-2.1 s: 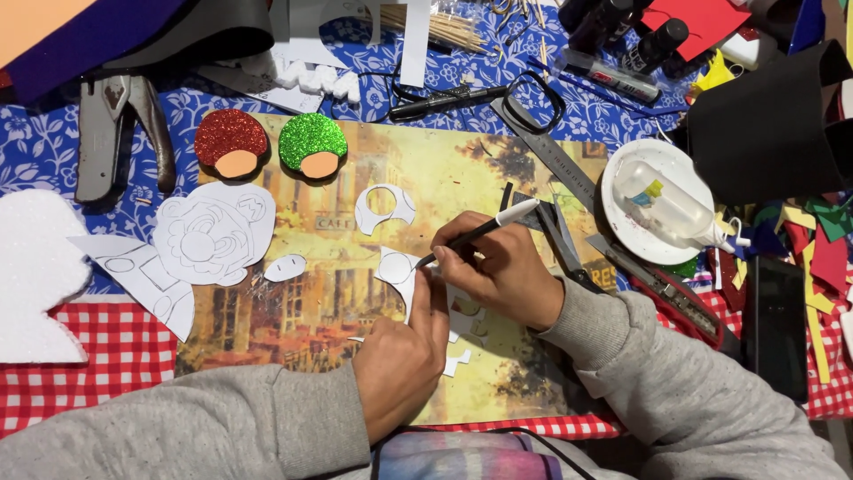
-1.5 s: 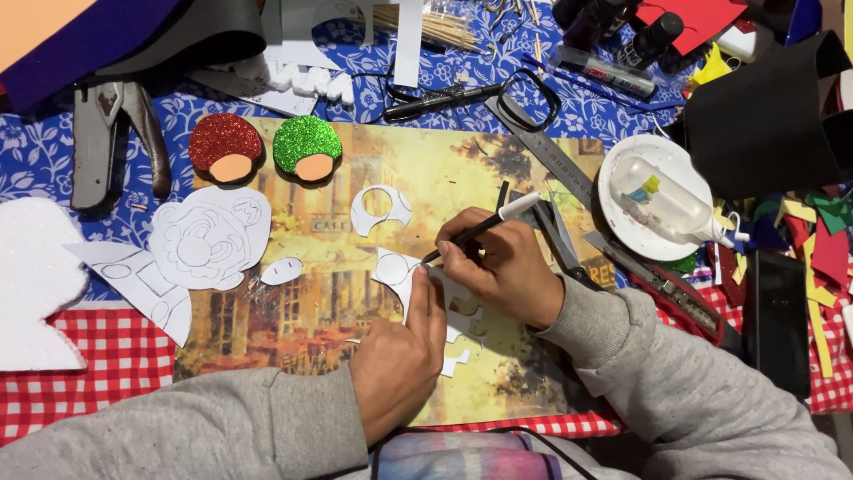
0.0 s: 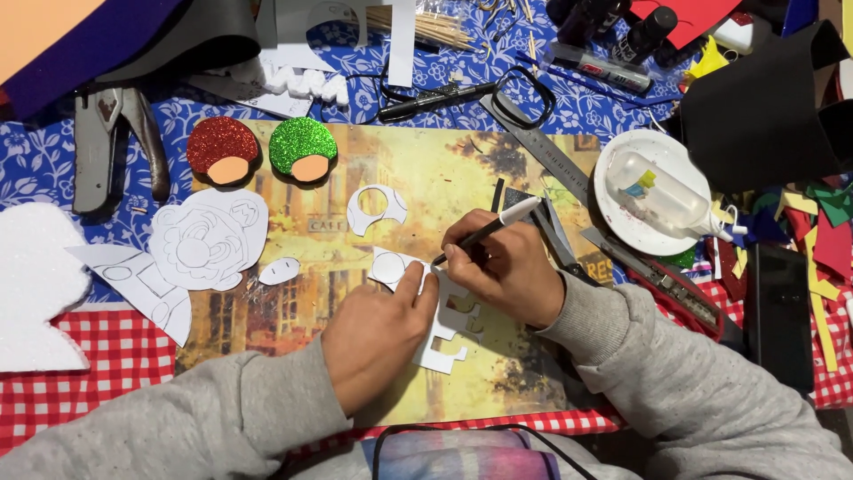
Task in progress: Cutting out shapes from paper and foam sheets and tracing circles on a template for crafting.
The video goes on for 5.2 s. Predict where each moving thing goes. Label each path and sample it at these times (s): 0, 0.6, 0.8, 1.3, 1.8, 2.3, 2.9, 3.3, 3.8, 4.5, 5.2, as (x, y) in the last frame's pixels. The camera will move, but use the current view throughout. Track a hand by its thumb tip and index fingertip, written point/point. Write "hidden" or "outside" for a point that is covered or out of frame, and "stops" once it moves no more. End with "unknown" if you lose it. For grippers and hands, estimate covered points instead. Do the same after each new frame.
black pen with white cap: (485, 231) (481, 232) (479, 230) (483, 233) (476, 247) (472, 252) (471, 267) (470, 260) (468, 263) (547, 224) (471, 238)
white foam sheet with cut-out notches: (437, 316) (423, 314) (422, 311) (420, 314) (419, 316) (418, 317) (414, 321) (414, 321) (414, 321) (422, 316) (410, 302)
left hand: (409, 317)/(419, 276) (408, 287)/(408, 283) (408, 286)/(408, 282) (400, 283)/(419, 277) (400, 285)/(418, 277) (402, 283)/(419, 279) (403, 283)/(411, 280) (406, 282)/(415, 279) (404, 286)/(416, 279) (401, 289)/(416, 285) (444, 361)/(414, 289)
right hand: (449, 255)/(452, 246) (445, 255)/(449, 247) (444, 253)/(449, 245) (449, 255)/(453, 251) (441, 269)/(445, 267) (439, 276)/(444, 270) (435, 287)/(433, 278) (436, 283)/(439, 274) (437, 285)/(437, 278) (489, 246)/(483, 248) (433, 266)/(434, 265)

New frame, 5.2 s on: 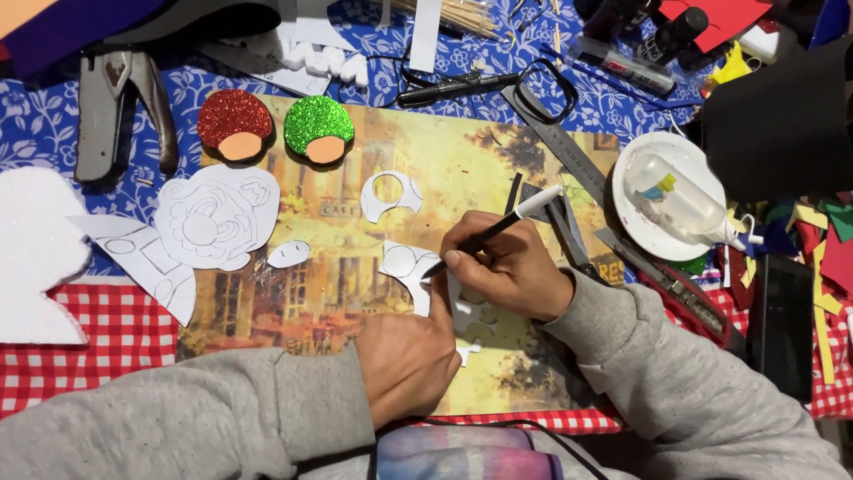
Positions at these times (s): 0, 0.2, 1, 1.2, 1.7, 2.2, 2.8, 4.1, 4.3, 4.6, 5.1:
black pen with white cap: (492, 232) (490, 235) (486, 236) (485, 238) (486, 236) (553, 199) (522, 237) (490, 252) stops
white foam sheet with cut-out notches: (422, 293) (422, 294) (422, 293) (422, 293) (422, 293) (433, 294) (440, 294) (441, 279) stops
small white paper circle template: (433, 271) (433, 272) (432, 272) (430, 272) (430, 272) (434, 270) (432, 259) (440, 286) (435, 287) stops
left hand: (454, 354)/(427, 280) (454, 350)/(425, 280) (452, 354)/(425, 292) (452, 352)/(427, 282) (453, 353)/(426, 270) (429, 332)/(434, 264) (433, 283)/(434, 249) (410, 307)/(434, 284) (403, 310)/(429, 286) (399, 319)/(426, 293) (427, 315)/(422, 305)
right hand: (451, 257)/(452, 257) (453, 261)/(452, 262) (450, 265)/(445, 261) (448, 264)/(443, 260) (448, 259)/(445, 253) (496, 211)/(489, 210) (496, 231)/(482, 211) (476, 265)/(464, 236) (481, 265)/(461, 237) (480, 265)/(460, 238) (471, 271)/(461, 243)

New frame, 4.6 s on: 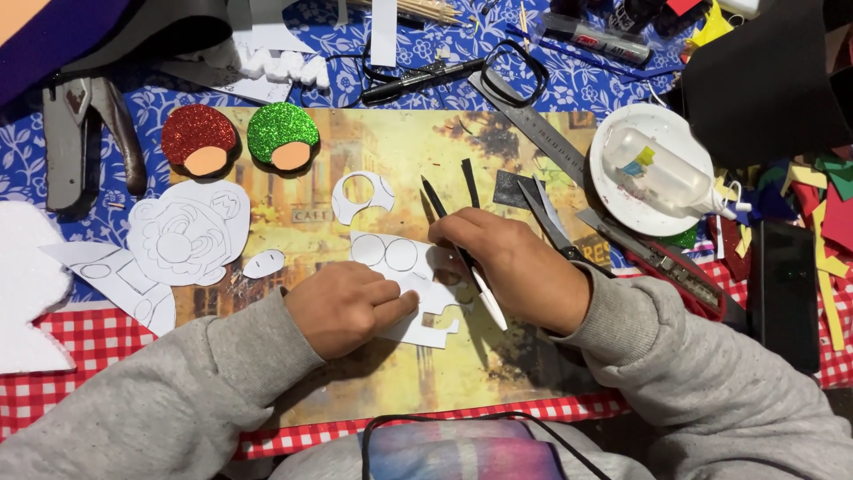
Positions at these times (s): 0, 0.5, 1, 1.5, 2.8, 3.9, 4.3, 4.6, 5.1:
black pen with white cap: (464, 253) (466, 253) (465, 254) (466, 253) (470, 255) (440, 261) stops
white foam sheet with cut-out notches: (418, 284) (420, 286) (419, 285) (419, 285) (417, 287) (410, 301) stops
left hand: (387, 323)/(411, 295) (412, 317)/(407, 307) (410, 317)/(402, 308) (404, 320)/(410, 307) (394, 325)/(396, 305) (395, 326)/(392, 306) (395, 323)/(394, 302) (393, 325)/(387, 307) (394, 325)/(385, 307)
right hand: (460, 264)/(437, 237) (452, 270)/(440, 243) (450, 267)/(438, 243) (455, 267)/(438, 241) (450, 272)/(440, 247) (410, 286)/(413, 250) stops

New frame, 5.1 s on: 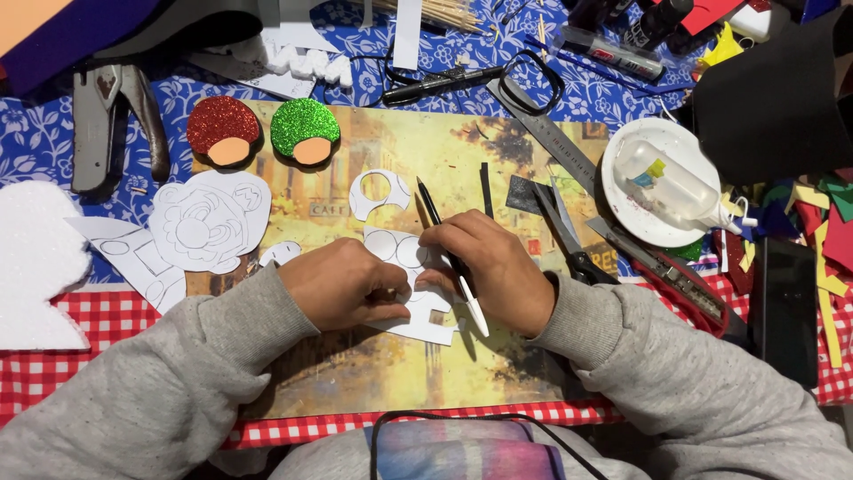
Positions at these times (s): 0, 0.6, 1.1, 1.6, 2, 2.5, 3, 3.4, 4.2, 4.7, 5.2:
black pen with white cap: (452, 257) (450, 255) (456, 250) (514, 250) (473, 259) (459, 258) (459, 257) (461, 252) (473, 254) (491, 230) (488, 234)
white foam sheet with cut-out notches: (418, 296) (407, 282) (407, 279) (417, 278) (406, 278) (405, 279) (405, 279) (406, 279) (410, 278) (429, 285) (429, 286)
left hand: (402, 320)/(394, 302) (418, 343)/(420, 303) (442, 370)/(421, 304) (450, 360)/(425, 295) (460, 377)/(420, 314) (461, 374)/(419, 323) (460, 373)/(419, 325) (459, 373)/(421, 326) (452, 360)/(423, 300) (408, 318)/(411, 306) (409, 313)/(410, 307)
right hand: (420, 284)/(427, 244) (420, 278)/(425, 241) (420, 278)/(432, 238) (465, 232)/(452, 230) (435, 283)/(423, 267) (428, 285)/(421, 280) (426, 284)/(418, 277) (431, 279)/(434, 281) (441, 273)/(436, 264) (455, 253)/(450, 245) (455, 259)/(451, 249)

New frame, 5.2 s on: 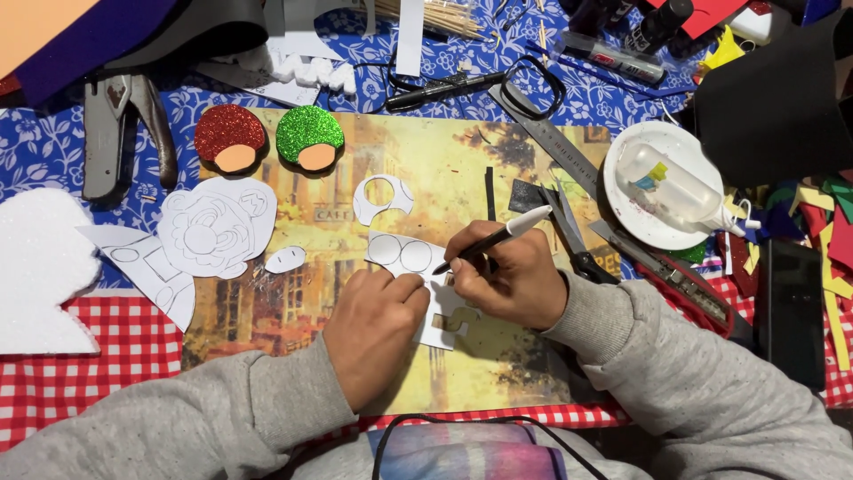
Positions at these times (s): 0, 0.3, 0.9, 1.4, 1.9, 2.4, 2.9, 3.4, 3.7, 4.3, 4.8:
black pen with white cap: (492, 240) (482, 248) (478, 251) (477, 255) (476, 257) (471, 269) (471, 267) (476, 274) (476, 292) (479, 307) (476, 308)
white foam sheet with cut-out notches: (433, 292) (433, 292) (432, 293) (426, 295) (424, 298) (421, 301) (415, 298) stops
left hand: (413, 319)/(414, 313) (412, 320)/(413, 313) (412, 316)/(412, 310) (407, 304)/(412, 302) (407, 302)/(419, 295) (415, 295)/(417, 289) (413, 285)/(414, 278) (410, 280)/(415, 273) stops
right hand: (459, 265)/(455, 254) (450, 269)/(444, 260) (448, 271)/(441, 262) (451, 279)/(444, 274) (451, 281)/(446, 276) (446, 292)/(443, 288) (445, 293)/(438, 286) (441, 296)/(432, 286) (440, 306)/(428, 293) (444, 314)/(431, 307) (443, 314)/(426, 304)

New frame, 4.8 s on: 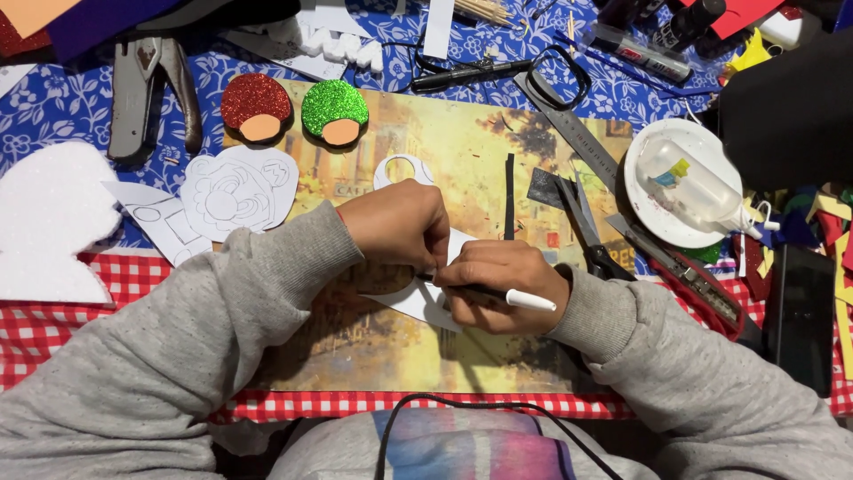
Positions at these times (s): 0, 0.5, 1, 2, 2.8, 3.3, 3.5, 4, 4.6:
black pen with white cap: (488, 291) (487, 294) (488, 282) (572, 192) (490, 241) (484, 236) (485, 231) (471, 236) (464, 238)
white foam sheet with cut-out notches: (426, 289) (427, 289) (427, 289) (434, 286) (439, 271) (436, 264) (436, 261) (441, 265) (442, 269)
small white paper circle template: hidden hidden hidden (417, 262) (417, 275) (417, 271) (418, 284) (431, 295) (436, 295)
narrow black foam strip: (509, 196) (509, 196) (509, 196) (509, 196) (472, 188) (460, 196) (493, 202) stops
left hand: (426, 269)/(434, 263) (427, 269)/(435, 263) (424, 267)/(434, 263) (420, 281)/(425, 272) (407, 268)/(402, 261) (410, 265)/(403, 255) (409, 278)/(404, 260) (419, 288)/(412, 271) (423, 295)/(412, 276)
right hand: (456, 296)/(440, 284) (453, 296)/(438, 284) (456, 295)/(447, 284) (518, 207)/(511, 200) (465, 261)/(474, 233) (476, 267)/(467, 217) (493, 262)/(465, 219) (484, 267)/(454, 223) (480, 267)/(446, 223)

